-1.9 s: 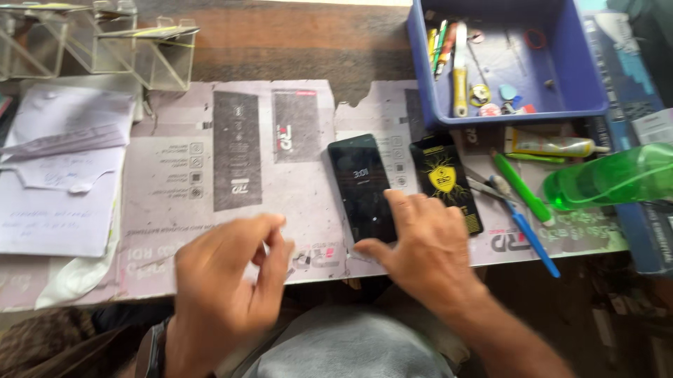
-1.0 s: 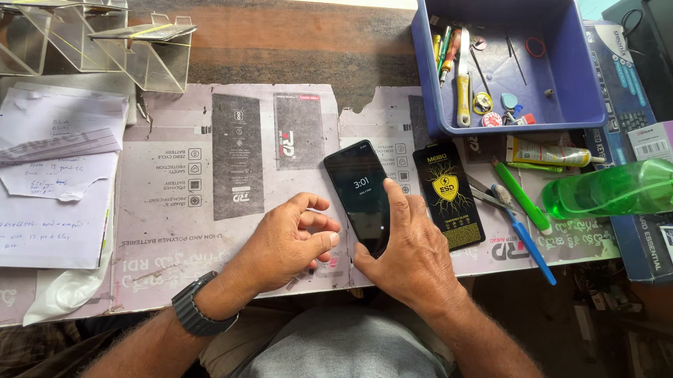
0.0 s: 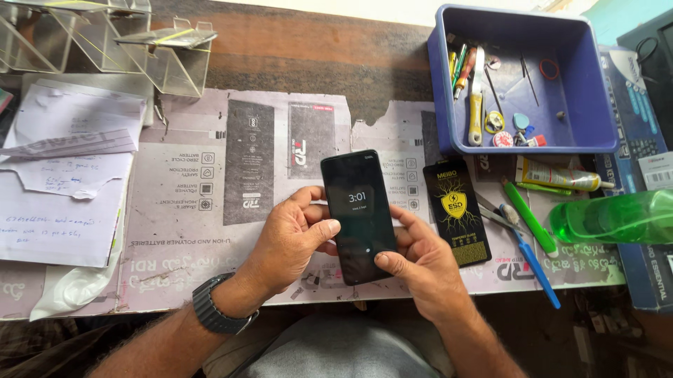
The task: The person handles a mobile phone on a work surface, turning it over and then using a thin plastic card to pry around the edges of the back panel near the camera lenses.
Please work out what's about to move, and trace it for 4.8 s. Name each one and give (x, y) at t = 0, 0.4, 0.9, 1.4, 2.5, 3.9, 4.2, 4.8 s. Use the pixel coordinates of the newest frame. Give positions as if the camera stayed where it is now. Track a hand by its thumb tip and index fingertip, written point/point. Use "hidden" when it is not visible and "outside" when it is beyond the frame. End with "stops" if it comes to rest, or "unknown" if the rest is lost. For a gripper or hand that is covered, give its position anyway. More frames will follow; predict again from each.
teal smartphone: (360, 216) (359, 216) (346, 225) (340, 223) (343, 224) (344, 220) stops
black and yellow screen protector: (456, 212) (456, 212) (456, 212) (456, 212) (456, 212) (456, 212) (430, 199) (382, 205)
left hand: (336, 223)/(342, 200) (333, 222)/(343, 202) (316, 182)/(368, 198) (296, 176)/(363, 189) (345, 201)/(365, 199) (346, 212)/(360, 202) (347, 211)/(359, 198) (349, 211)/(362, 204)
right hand: (379, 257)/(381, 210) (381, 257)/(375, 221) (319, 297)/(343, 242) (325, 309)/(351, 211) (470, 252)/(484, 244) (412, 259)/(416, 252) (430, 234)/(461, 203) (466, 225)/(487, 206)

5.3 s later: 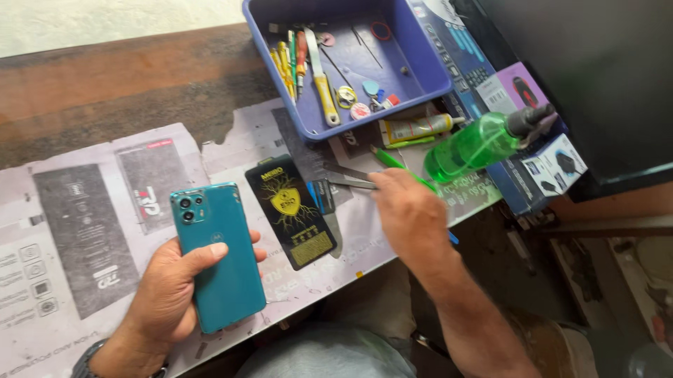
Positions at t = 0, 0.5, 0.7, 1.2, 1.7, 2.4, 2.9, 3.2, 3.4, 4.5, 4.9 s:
teal smartphone: (218, 257) (222, 263) (219, 268) (216, 266) (205, 271) (208, 272) (158, 258) (181, 264) (190, 266) (206, 276) (199, 272)
thin pry card with blue and black grip: (326, 213) (319, 229) (332, 218) (273, 237) stops
left hand: (219, 248)/(238, 228) (215, 259)/(246, 235) (214, 255)/(247, 241) (191, 239)/(235, 231) (145, 251)/(214, 208) (159, 243)/(236, 230) (124, 233)/(198, 206) (118, 232)/(192, 203) (113, 225)/(192, 213) (98, 236)/(194, 181) (110, 224)/(185, 181)
right hand: (374, 195)/(370, 180) (317, 223)/(298, 182) (341, 207)/(329, 157) (307, 213)/(314, 195) (143, 344)/(112, 222) (100, 239)/(125, 159) (144, 319)/(156, 219) (164, 333)/(168, 229) (177, 345)/(175, 236) (117, 294)/(103, 165) (134, 323)/(146, 204)

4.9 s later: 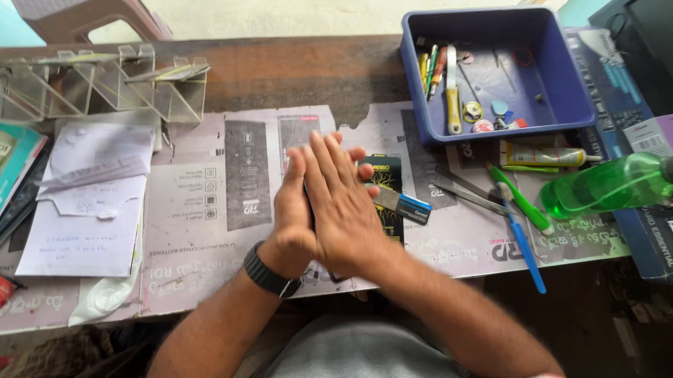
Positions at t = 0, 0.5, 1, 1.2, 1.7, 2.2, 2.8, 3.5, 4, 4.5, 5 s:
teal smartphone: (332, 213) (322, 190) (312, 200) (318, 190) (322, 188) (326, 190) (314, 199) (320, 210) (323, 210) (326, 209) (330, 203)
thin pry card with blue and black grip: (397, 203) (397, 203) (397, 203) (397, 203) (397, 203) (397, 203) (397, 203) (393, 206) (409, 179) (408, 165) (388, 161)
left hand: (290, 152)/(341, 139) (260, 142)/(318, 130) (241, 151)/(328, 159) (246, 154)/(333, 154) (264, 138)/(334, 150) (277, 140)/(333, 151) (308, 163)/(330, 155) (323, 186)/(341, 175) (330, 186)/(340, 177) (334, 190)/(326, 156) (336, 185)/(323, 160)
right hand: (280, 232)/(311, 146) (337, 245)/(346, 206) (326, 262)/(339, 215) (334, 246)/(336, 214) (338, 249)/(334, 214) (339, 248)/(335, 216) (353, 250)/(338, 225) (394, 216)/(403, 204) (403, 194)/(413, 171) (411, 178)/(421, 157) (390, 176)/(395, 160)

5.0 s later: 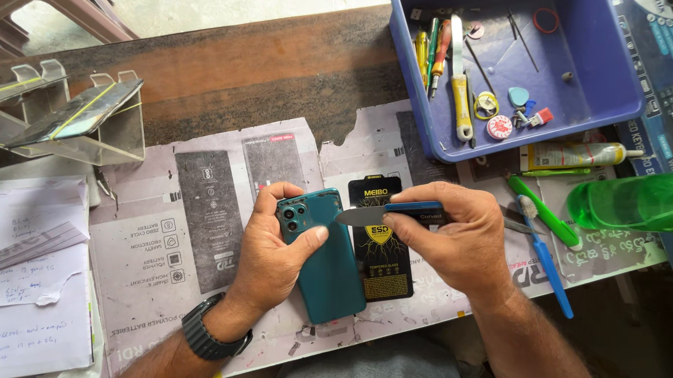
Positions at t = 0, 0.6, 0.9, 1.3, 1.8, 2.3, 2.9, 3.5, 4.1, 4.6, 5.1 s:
teal smartphone: (321, 255) (318, 266) stops
thin pry card with blue and black grip: (389, 214) (377, 213) (372, 209) (395, 185) (395, 186) (394, 188) (391, 194) (394, 198) (398, 241) (415, 280) (414, 292)
left hand: (325, 232)/(305, 198) (323, 233)/(317, 194) (329, 236)/(329, 212) (321, 231)/(314, 197) (323, 234)/(319, 200) (320, 232)/(317, 199) (319, 232)/(317, 198) (317, 234)/(318, 204) (312, 232)/(308, 203) stops
right hand: (391, 220)/(396, 200) (392, 217)/(387, 198) (379, 208)/(373, 197) (366, 202)/(367, 200) (365, 198)/(365, 193) (367, 196)/(371, 187) (362, 199)/(368, 190) (360, 203)/(364, 196) (369, 246)/(369, 236) (386, 281)/(385, 269) (386, 290)/(386, 278)

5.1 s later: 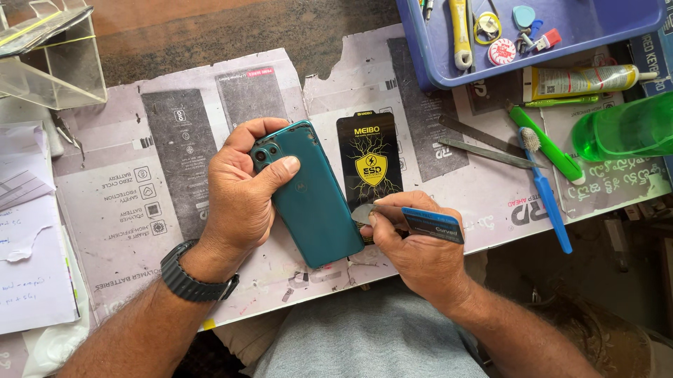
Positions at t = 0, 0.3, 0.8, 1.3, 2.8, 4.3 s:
thin pry card with blue and black grip: (406, 219) (402, 223) (402, 220) (398, 215) (398, 238) (373, 125)
left hand: (294, 162)/(287, 127) (293, 162)/(285, 129) (293, 163)/(285, 131) (294, 164)/(287, 132) (292, 161)/(285, 131) (306, 155)/(302, 122)
right hand: (377, 218)/(377, 207) (373, 223)/(374, 212) (372, 222)/(373, 211) (371, 217)/(371, 207) (366, 237)/(373, 231) (343, 119)/(352, 119)

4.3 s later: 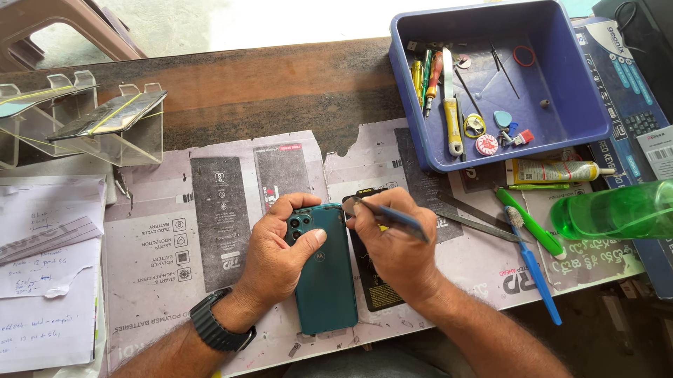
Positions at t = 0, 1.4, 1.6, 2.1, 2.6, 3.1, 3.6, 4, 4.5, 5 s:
teal smartphone: (322, 269) (319, 276) (318, 276) (318, 277) (320, 224) (340, 275) (300, 237) (299, 235) stops
thin pry card with blue and black grip: (381, 213) (392, 225) (391, 229) (389, 232) (416, 278) (376, 209) (399, 242) (394, 247) (392, 253) (386, 259)
left hand: (322, 233)/(321, 205) (331, 241)/(321, 215) (329, 240)/(319, 215) (327, 238)/(318, 215) (282, 194)/(267, 186) (312, 294)/(347, 259) (310, 239)/(316, 216) (307, 234)/(310, 212) (308, 235)/(310, 212) (300, 230)/(308, 214)
right hand: (357, 207)/(364, 207) (354, 220)/(361, 208) (354, 223)/(360, 211) (351, 228)/(358, 213) (381, 288)/(382, 278) (354, 243)/(355, 236) (363, 254)/(364, 229) (358, 251)/(366, 232) (353, 256)/(358, 244) (350, 251)/(363, 237)

